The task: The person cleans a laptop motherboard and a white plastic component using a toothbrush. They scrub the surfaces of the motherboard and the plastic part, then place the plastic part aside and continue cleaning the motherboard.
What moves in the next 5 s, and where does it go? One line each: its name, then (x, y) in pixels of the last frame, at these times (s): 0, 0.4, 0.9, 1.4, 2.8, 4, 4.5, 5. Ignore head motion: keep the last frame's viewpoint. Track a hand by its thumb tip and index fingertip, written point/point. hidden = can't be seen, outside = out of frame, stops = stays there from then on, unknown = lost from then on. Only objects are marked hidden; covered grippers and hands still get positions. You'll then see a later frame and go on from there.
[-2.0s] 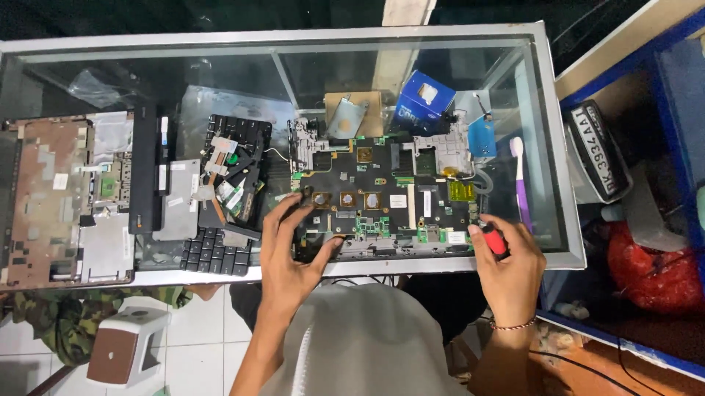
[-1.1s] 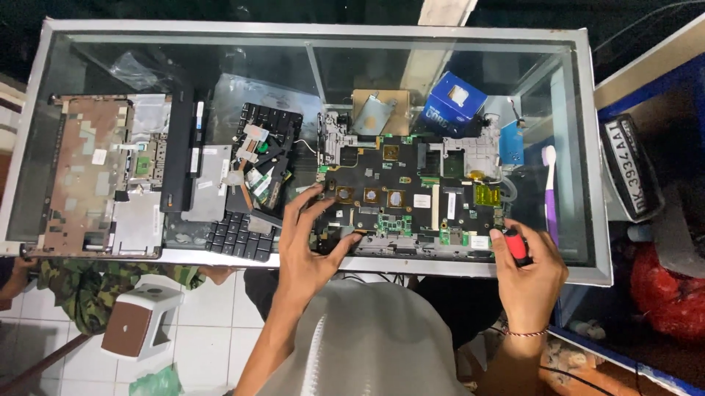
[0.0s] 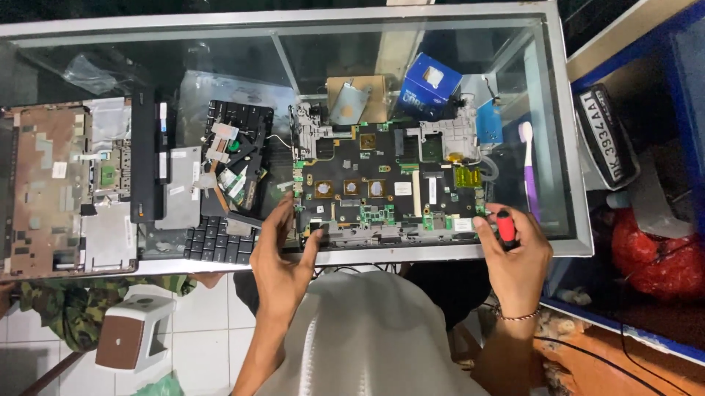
purple and white toothbrush: (529, 171) (532, 172) (536, 175) (424, 227) (426, 256) (383, 248) (405, 248) (447, 237)
red and black screwdriver: (506, 227) (555, 220) (559, 219) (454, 264) (456, 295) (411, 283) (434, 286) (474, 278)
left hand: (322, 232)/(292, 202) (320, 233)/(298, 206) (332, 232)/(315, 209) (337, 230)/(337, 215) (339, 229)/(335, 215) (329, 225)/(316, 203) stops
right hand: (474, 218)/(489, 209) (533, 209)/(550, 208) (543, 210)/(552, 213) (444, 266)/(443, 245) (441, 290)/(444, 287) (395, 274)/(398, 268) (421, 276)/(422, 269) (469, 273)/(466, 264)

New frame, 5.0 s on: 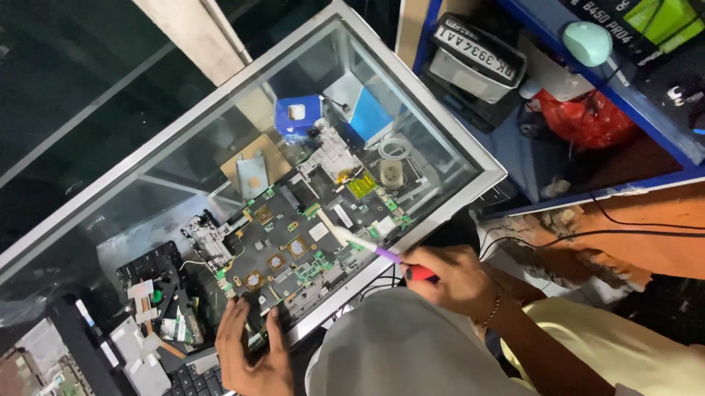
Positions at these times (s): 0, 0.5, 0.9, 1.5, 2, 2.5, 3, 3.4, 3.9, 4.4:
black laptop motherboard: (306, 236) (306, 236) (306, 236) (306, 236) (306, 236) (309, 242) (308, 237) (322, 207) (316, 210) (315, 212)
purple and white toothbrush: (381, 251) (420, 223) (433, 218) (431, 214) (420, 199) (387, 194) (420, 194) (435, 205) (396, 241) (362, 266)
red and black screwdriver: (420, 274) (453, 248) (469, 243) (469, 240) (458, 229) (417, 216) (450, 227) (450, 244) (423, 276) (400, 296)
left hand: (273, 309)/(246, 305) (275, 311)/(249, 306) (273, 310)/(246, 307) (266, 312)/(246, 308) (266, 316)/(251, 310) (273, 306)/(222, 294) (241, 304)/(212, 290) (238, 221)/(233, 207) (221, 191)/(237, 175) (236, 184)/(251, 173)
right hand: (414, 272)/(406, 267) (441, 251)/(443, 239) (454, 246)/(459, 241) (451, 247)/(452, 239) (436, 225)/(434, 207) (387, 221)/(418, 232) (414, 232)/(425, 239) (413, 243)/(423, 258) (394, 268)/(403, 284) (362, 293)/(384, 301)

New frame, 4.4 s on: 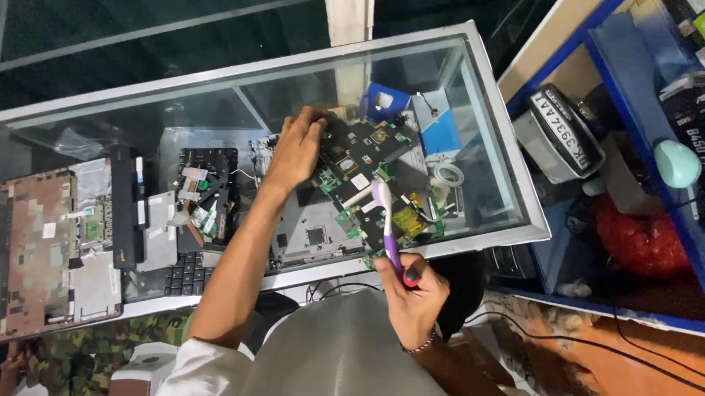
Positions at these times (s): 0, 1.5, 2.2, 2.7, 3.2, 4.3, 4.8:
black laptop motherboard: (366, 178) (345, 159) (339, 158) (345, 160) stops
purple and white toothbrush: (389, 238) (375, 287) (372, 286) (365, 283) (368, 296) (367, 293) (375, 292)
red and black screwdriver: (411, 278) (410, 315) (397, 293) (393, 291) (398, 300) (395, 299) (406, 297)
left hand: (316, 120)/(328, 120) (330, 238)/(341, 225) (326, 243)/(338, 230) (328, 247)/(342, 231) (327, 250)/(343, 231) stops
right hand: (379, 261)/(394, 277) (391, 317)/(382, 289) (374, 295)/(381, 312) (364, 295)/(374, 303) (368, 305)/(379, 319) (366, 301)/(386, 316) (376, 301)/(388, 317)

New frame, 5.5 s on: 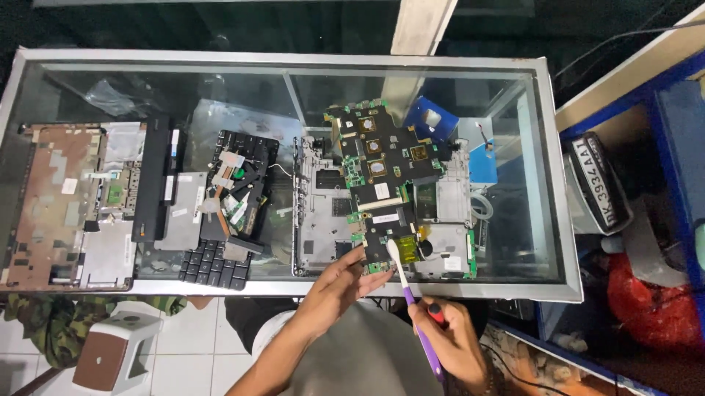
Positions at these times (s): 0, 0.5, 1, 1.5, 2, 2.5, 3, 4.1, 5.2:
purple and white toothbrush: (412, 303) (405, 309) (393, 307) (382, 305) (378, 315) (370, 279) (371, 279) (384, 283) (383, 264)
red and black screwdriver: (437, 314) (430, 321) (418, 316) (405, 313) (401, 322) (396, 292) (399, 294) (414, 294) (410, 276)
left hand: (352, 268)/(362, 247) (352, 268)/(363, 248) (352, 270)/(364, 249) (351, 264)/(372, 244) (351, 266)/(367, 242) (356, 265)/(356, 228) stops
right hand: (411, 309)/(414, 333) (406, 320)/(399, 324) (391, 315)/(388, 332) (378, 311)/(378, 323) (375, 320)/(377, 331) (373, 288)/(368, 311) (374, 285)/(368, 305) (389, 289)/(396, 323) (384, 267)/(388, 307)

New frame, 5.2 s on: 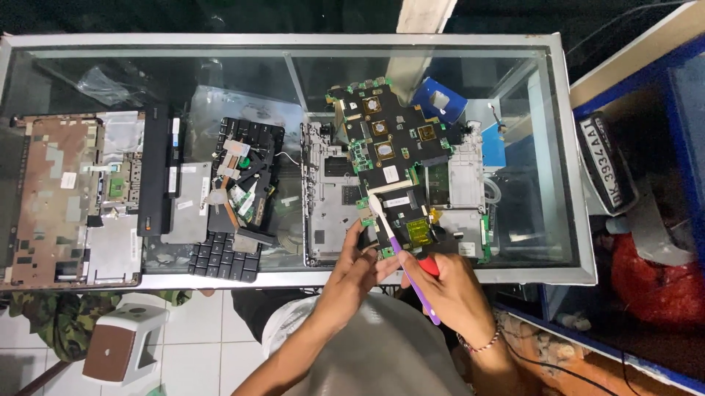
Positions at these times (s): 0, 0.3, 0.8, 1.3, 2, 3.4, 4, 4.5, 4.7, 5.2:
purple and white toothbrush: (400, 253) (405, 255) (410, 256) (441, 256) (434, 254) (500, 238) (408, 251) (394, 249) (385, 252) (381, 241)
red and black screwdriver: (428, 265) (435, 267) (440, 269) (470, 273) (456, 270) (535, 268) (436, 288) (421, 275) (406, 283) (401, 266)
left hand: (370, 252)/(364, 216) (371, 254)/(364, 216) (372, 257)/(364, 220) (370, 255)/(362, 221) (371, 253)/(362, 220) (369, 253)/(361, 219) (357, 224)/(358, 201) stops
right hand: (402, 256)/(405, 296) (410, 261)/(447, 293) (413, 262)/(419, 299) (444, 264)/(448, 299) (431, 262)/(442, 297) (508, 252)/(491, 293) (415, 279)/(418, 255) (404, 267)/(403, 246) (392, 275)/(382, 245) (393, 270)/(380, 232)

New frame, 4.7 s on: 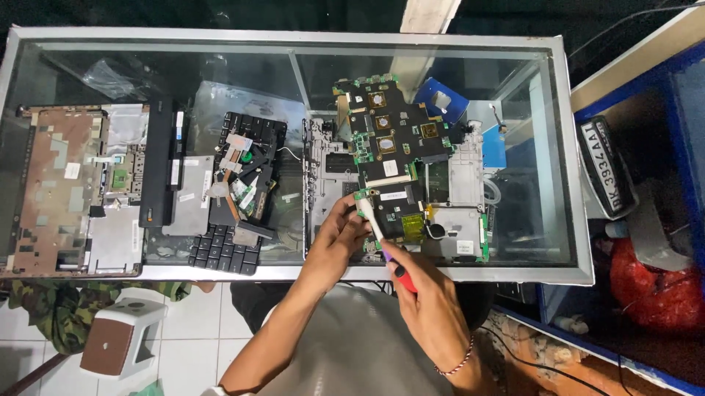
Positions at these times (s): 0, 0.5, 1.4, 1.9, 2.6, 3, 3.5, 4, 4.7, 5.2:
purple and white toothbrush: (386, 249) (382, 238) (399, 241) (403, 253) (427, 269) (437, 268) (436, 260) (435, 266) (428, 276) (502, 270)
red and black screwdriver: (405, 279) (401, 263) (420, 268) (428, 281) (459, 299) (467, 301) (460, 293) (453, 295) (464, 308) (518, 307)
left hand: (358, 216)/(367, 202) (358, 218)/(363, 199) (357, 219)/(360, 199) (359, 218)/(361, 198) (370, 228)/(360, 197) (369, 227)/(359, 195) (377, 232)/(356, 195) (375, 232)/(357, 195) (378, 231)/(356, 194) (368, 237)/(353, 196)
right hand: (392, 272)/(382, 242) (393, 267)/(381, 230) (407, 268)/(396, 231) (413, 280)/(402, 243) (435, 294)/(429, 264) (444, 297)/(438, 266) (442, 280)/(434, 253) (439, 295)/(433, 265) (439, 297)/(430, 269) (500, 286)/(492, 267)

